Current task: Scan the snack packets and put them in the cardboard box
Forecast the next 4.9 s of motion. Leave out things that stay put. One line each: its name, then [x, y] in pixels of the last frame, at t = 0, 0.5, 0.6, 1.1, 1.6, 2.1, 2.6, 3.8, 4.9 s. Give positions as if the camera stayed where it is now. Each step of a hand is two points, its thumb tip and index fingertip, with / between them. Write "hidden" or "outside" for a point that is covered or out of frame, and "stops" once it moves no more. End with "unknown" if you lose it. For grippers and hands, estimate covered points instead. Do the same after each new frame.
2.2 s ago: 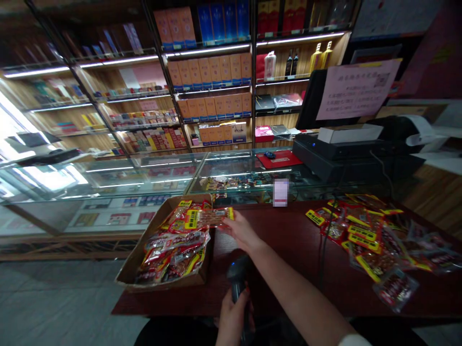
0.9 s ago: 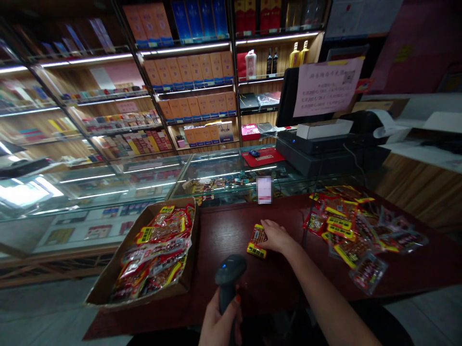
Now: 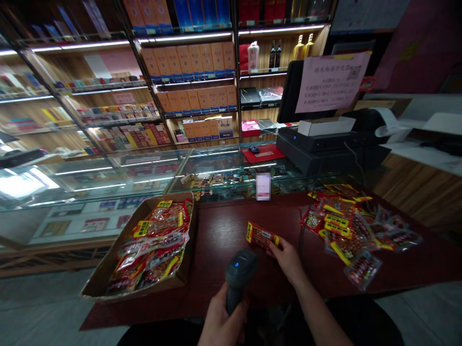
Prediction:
black handheld barcode scanner: [240, 273] [235, 269] [226, 269] [221, 271] [219, 271] [220, 270] [239, 275] [225, 275] [227, 267]
small yellow-ended snack packet: [263, 237] [260, 233] [246, 228] hidden hidden hidden hidden hidden hidden
small red snack packet: hidden hidden hidden hidden [266, 227] [255, 235] [263, 234] hidden hidden
clear dark-red snack packet: [362, 269] [362, 269] [362, 269] [362, 269] [362, 269] [362, 269] [362, 269] [362, 269] [300, 246]
left hand: [249, 296]/[246, 298] [244, 288]/[240, 291] [236, 283]/[233, 284] [227, 281]/[227, 282] [228, 281]/[227, 282] [229, 282]/[228, 283] [244, 304]/[243, 297] [235, 286]/[234, 287] [237, 279]/[235, 284]
right hand: [268, 241]/[268, 237] [263, 238]/[264, 234] [249, 233]/[250, 229] [219, 212]/[223, 202] [253, 239]/[256, 228] [261, 241]/[260, 233] [269, 229]/[270, 218] unknown

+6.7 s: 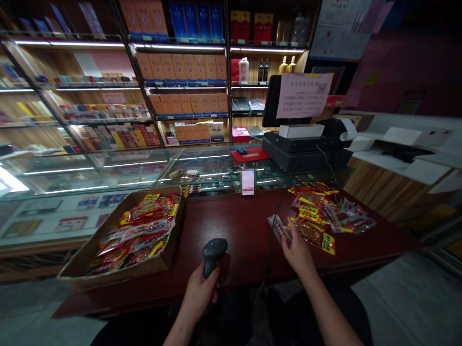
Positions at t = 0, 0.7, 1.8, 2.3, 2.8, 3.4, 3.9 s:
clear dark-red snack packet: [279, 230] [239, 216] [219, 217] hidden hidden hidden hidden
red and yellow snack packet: hidden hidden hidden hidden [257, 215] [230, 239] [231, 236]
right hand: [285, 236]/[288, 218] [246, 212]/[247, 211] [231, 217]/[234, 211] [213, 198]/[218, 190] [230, 232]/[238, 220] [234, 235]/[244, 217] [246, 231]/[244, 229]

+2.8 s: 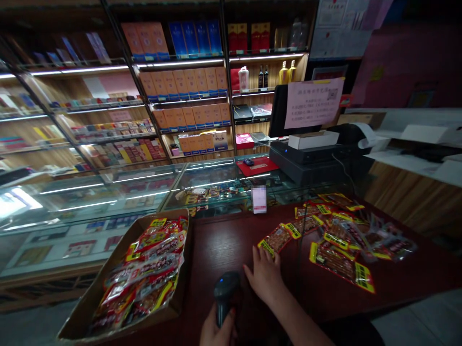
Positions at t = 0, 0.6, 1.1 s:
black handheld barcode scanner: [226, 292] [226, 297] [226, 302]
red and yellow snack packet: [275, 240] [247, 271] [249, 269]
left hand: [235, 304]/[233, 308] [236, 310]/[233, 312] [237, 325]/[232, 322]
right hand: [247, 263]/[253, 247] [251, 265]/[260, 241] [265, 262]/[262, 259]

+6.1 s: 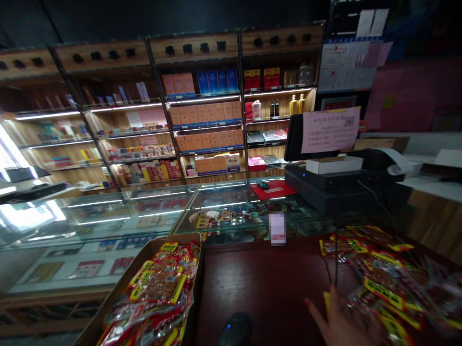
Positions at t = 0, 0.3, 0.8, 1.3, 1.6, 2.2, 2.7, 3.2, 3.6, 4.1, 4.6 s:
black handheld barcode scanner: hidden hidden hidden hidden [231, 337] [223, 335] [213, 333] [217, 328] stops
yellow-ended spicy strip packet: [339, 308] [261, 295] [249, 295] [256, 284] [255, 288] [259, 281] [171, 258] hidden hidden hidden hidden
yellow-ended spicy strip packet: [337, 247] [337, 247] [337, 247] [337, 247] [337, 247] [337, 247] [337, 247] [338, 246] [293, 277] [285, 281] [285, 280]
right hand: [313, 308]/[320, 288] [289, 287]/[288, 267] [264, 307]/[258, 290] [274, 286]/[267, 289] [273, 288]/[267, 293] [274, 283]/[267, 287] [193, 251]/[189, 255] [312, 255]/[327, 249] [273, 293]/[275, 281] [292, 287]/[287, 265] [293, 286]/[289, 275]

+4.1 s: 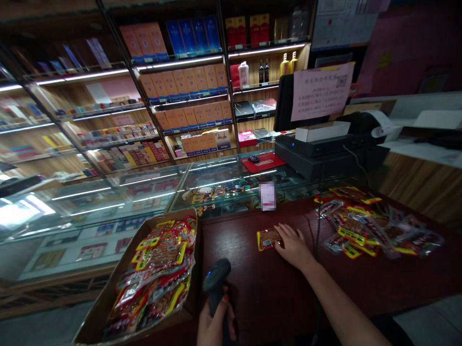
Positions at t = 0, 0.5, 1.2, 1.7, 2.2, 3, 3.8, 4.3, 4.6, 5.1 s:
black handheld barcode scanner: [216, 282] [216, 281] [216, 281] [216, 281] [217, 281] [250, 275] [248, 280] stops
left hand: [226, 293]/[225, 291] [228, 294]/[225, 292] [227, 293]/[225, 291] [227, 292]/[225, 291] [227, 292]/[226, 293] [264, 295]/[258, 298] [261, 298]/[256, 300] stops
right hand: [277, 242]/[274, 227] [279, 241]/[275, 234] [273, 248]/[273, 234] [278, 248]/[276, 234] [276, 246]/[273, 234] [276, 244]/[273, 231] [277, 238]/[273, 228] [282, 246]/[273, 245] [274, 248]/[269, 236] [272, 253]/[270, 237]

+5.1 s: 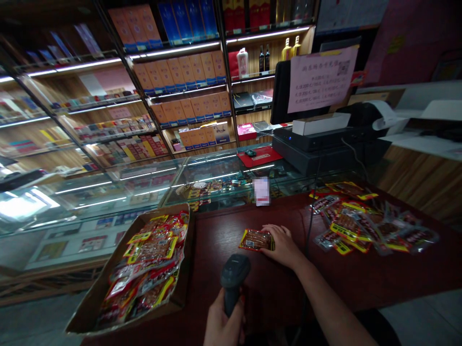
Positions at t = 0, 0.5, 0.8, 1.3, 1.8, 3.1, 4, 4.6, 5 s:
black handheld barcode scanner: [235, 276] [223, 277] [219, 285] [224, 278] [223, 280] [234, 286] [222, 287] [223, 278] [222, 281]
yellow-ended spicy strip packet: [257, 240] [214, 231] [161, 234] hidden hidden hidden hidden hidden hidden
small clear dark-red snack packet: hidden hidden hidden [321, 227] [264, 244] [263, 248] [160, 237] stops
small clear dark-red snack packet: hidden hidden hidden hidden [314, 221] [314, 221] [314, 221] [282, 232] [259, 245]
left hand: [245, 293]/[243, 297] [233, 290]/[233, 287] [231, 291]/[230, 292] [233, 291]/[233, 289] [232, 294]/[232, 292] [242, 304]/[241, 303] [234, 293]/[234, 292] [232, 293]/[231, 294] [232, 295]/[231, 298]
right hand: [263, 249]/[261, 232] [216, 242]/[218, 223] [163, 246]/[169, 226] [293, 240]/[311, 229] [265, 254]/[257, 237] [273, 256]/[263, 238] [177, 238]/[182, 215] [261, 246]/[269, 230] [268, 249]/[263, 231]

